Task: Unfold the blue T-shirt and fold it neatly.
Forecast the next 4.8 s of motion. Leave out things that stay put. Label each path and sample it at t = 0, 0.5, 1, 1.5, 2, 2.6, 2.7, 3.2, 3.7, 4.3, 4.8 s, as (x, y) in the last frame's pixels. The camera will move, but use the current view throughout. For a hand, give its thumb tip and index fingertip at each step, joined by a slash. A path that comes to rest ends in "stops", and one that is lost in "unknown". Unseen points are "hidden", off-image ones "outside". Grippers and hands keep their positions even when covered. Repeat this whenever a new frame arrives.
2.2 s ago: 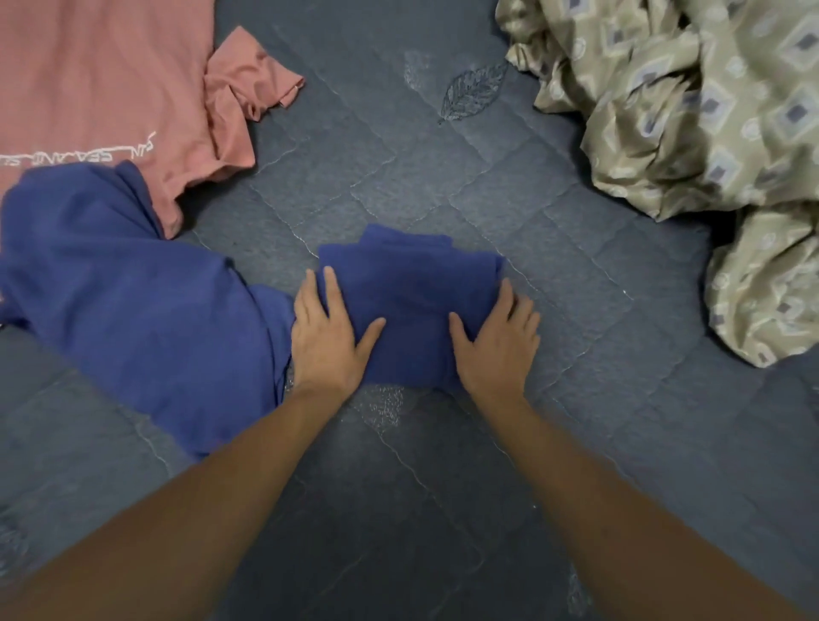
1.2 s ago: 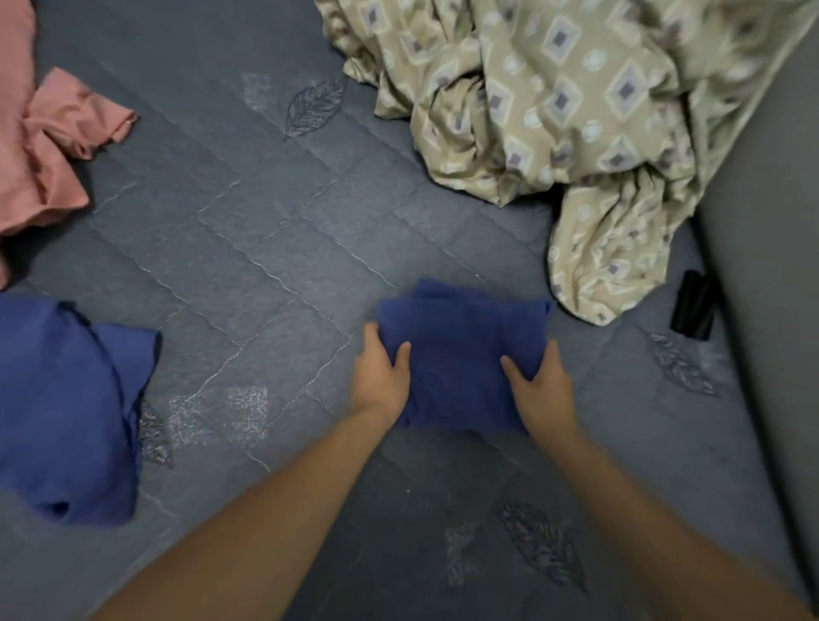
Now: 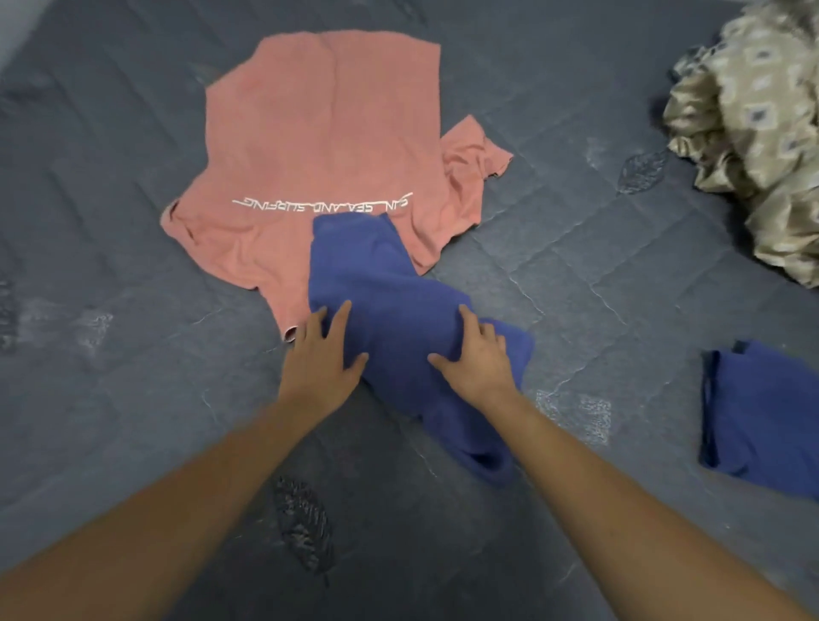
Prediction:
blue T-shirt with flower print: (409, 335) (397, 333) (403, 344) (413, 354) (456, 321) (472, 378) (474, 378) (463, 384) (428, 402) (509, 349) outside
left hand: (362, 357)/(341, 305) (363, 341)/(353, 329) (369, 371)/(377, 351) (390, 341)/(406, 331) (367, 300)/(365, 284) (444, 398)/(439, 357) (439, 401)/(436, 357) (381, 383)/(385, 380) (353, 381)/(362, 357) (409, 341)/(404, 319) unknown
right hand: (431, 354)/(465, 309) (400, 400)/(405, 398) (427, 396)/(428, 381) (466, 366)/(467, 364) (548, 306)/(552, 326) (577, 375)/(590, 378) (594, 380)/(600, 381) (563, 380)/(552, 356) (391, 366)/(399, 366) (457, 179)/(434, 189) unknown

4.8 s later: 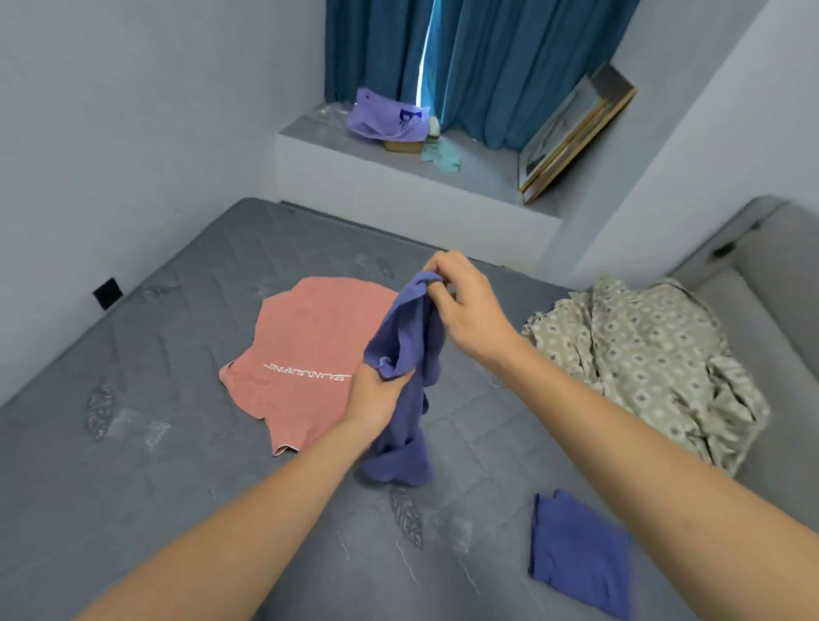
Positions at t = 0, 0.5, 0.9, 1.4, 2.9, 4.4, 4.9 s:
blue T-shirt with flower print: (409, 378) (438, 330) (601, 328) (650, 286) (575, 175) outside hidden
left hand: (411, 363)/(409, 366) (410, 184)/(433, 190) (664, 34)/(652, 39) outside outside unknown
right hand: (438, 284)/(427, 291) (560, 142)/(574, 169) outside/(666, 36) (613, 245)/(613, 282) (795, 156)/(776, 142) unknown

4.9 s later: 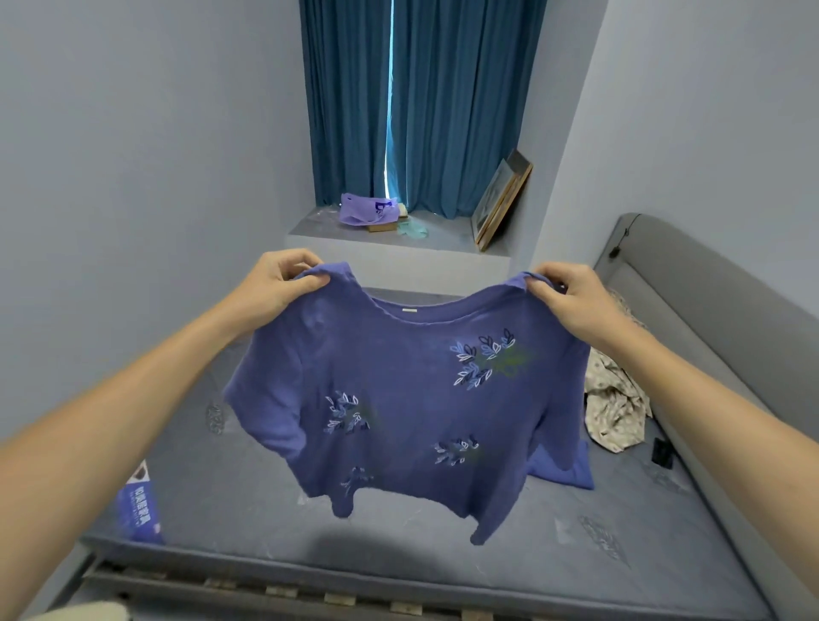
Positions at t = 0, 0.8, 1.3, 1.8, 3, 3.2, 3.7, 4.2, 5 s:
blue T-shirt with flower print: (412, 397) (403, 433) (397, 452) (393, 460) (405, 464) (405, 462) (400, 447) (403, 445) (387, 464)
left hand: (327, 277)/(328, 283) (356, 348)/(356, 351) (362, 389)/(361, 392) (363, 395)/(359, 396) (437, 414)/(436, 398) (440, 412)/(438, 397) (470, 453)/(477, 438) (466, 442)/(465, 439) (400, 431)/(399, 431)
right hand: (530, 280)/(534, 297) (457, 347)/(465, 353) (431, 391)/(439, 395) (424, 394)/(431, 397) (474, 418)/(479, 421) (475, 416)/(478, 419) (471, 410)/(476, 408) (473, 411)/(475, 411) (410, 402)/(404, 404)

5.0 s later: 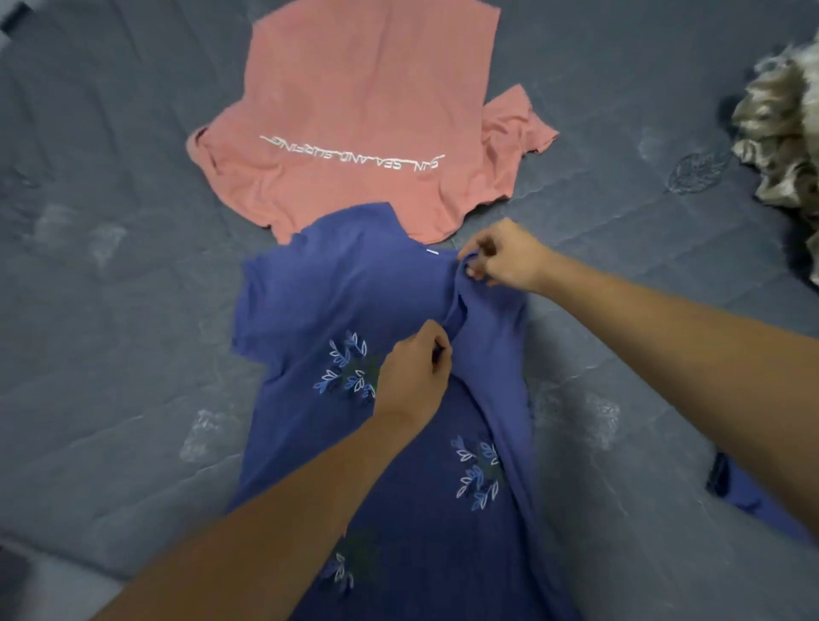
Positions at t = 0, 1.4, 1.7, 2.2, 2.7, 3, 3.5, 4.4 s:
blue T-shirt with flower print: (390, 429) (335, 383) (346, 384) (340, 372) (337, 414) (346, 423) (331, 448) (319, 469)
left hand: (443, 349)/(440, 354) (295, 269)/(292, 247) (338, 249)/(327, 245) (289, 228)/(281, 232) (297, 340)/(270, 297) (325, 444)/(289, 406) (389, 561)/(361, 592) outside/(312, 611)
right hand: (488, 265)/(469, 269) (371, 251)/(375, 228) (412, 260)/(423, 253) (379, 199)/(378, 190) (368, 332)/(394, 285) (376, 429)/(411, 367) (390, 553)/(403, 543) (366, 603)/(391, 592)

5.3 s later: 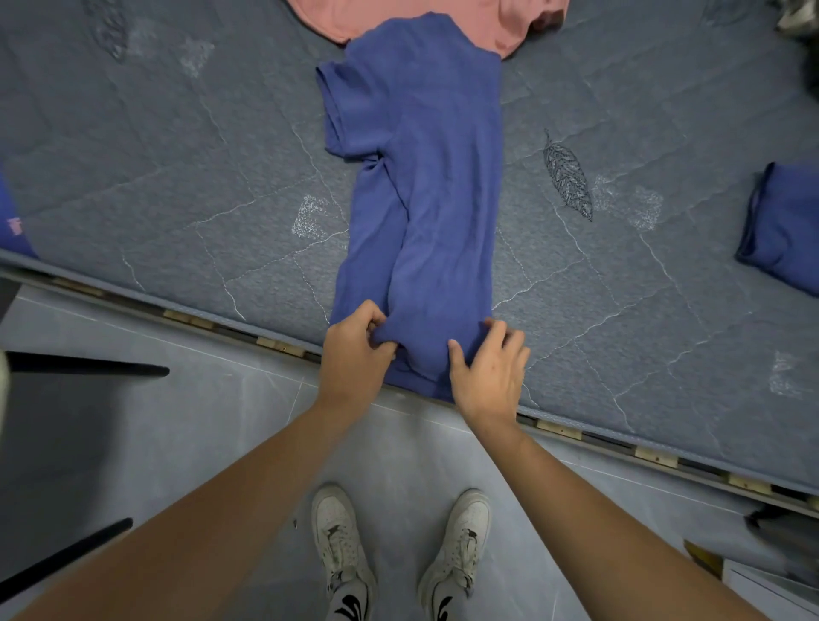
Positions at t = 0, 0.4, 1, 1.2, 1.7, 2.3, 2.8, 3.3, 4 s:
blue T-shirt with flower print: (425, 211) (417, 215) (417, 218) (416, 222) (419, 228) (430, 219) (413, 201) (407, 172) (427, 186)
left hand: (385, 345)/(383, 340) (338, 366)/(329, 366) (359, 331)/(338, 343) (363, 337)/(355, 345) (359, 369)/(351, 368) (389, 246)/(366, 237) (357, 89)/(329, 128) (344, 105)/(343, 100) (404, 140)/(401, 133)
right hand: (452, 344)/(483, 331) (467, 333)/(472, 341) (448, 348)/(449, 341) (446, 351)/(445, 351) (472, 369)/(482, 382) (481, 271)/(485, 256) (405, 126)/(400, 98) (345, 74)/(316, 77) (441, 85)/(425, 81)

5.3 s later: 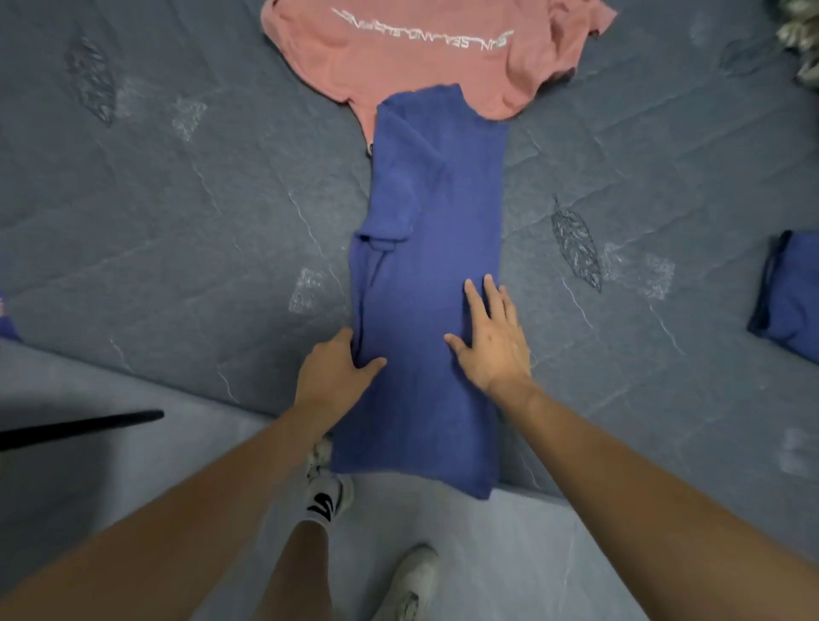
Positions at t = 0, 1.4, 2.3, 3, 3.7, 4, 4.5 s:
blue T-shirt with flower print: (425, 292) (439, 241) (433, 254) (443, 270) (435, 231) (431, 239) (442, 242)
left hand: (384, 358)/(359, 357) (373, 289)/(365, 287) (382, 339)/(374, 356) (379, 280)/(374, 287) (421, 221)/(419, 179) (422, 240)/(399, 192) (420, 205)/(399, 199)
right hand: (450, 336)/(473, 283) (489, 309)/(505, 309) (475, 352)/(479, 356) (504, 294)/(530, 287) (460, 227)/(466, 191) (444, 236)/(470, 196) (463, 218)/(476, 232)

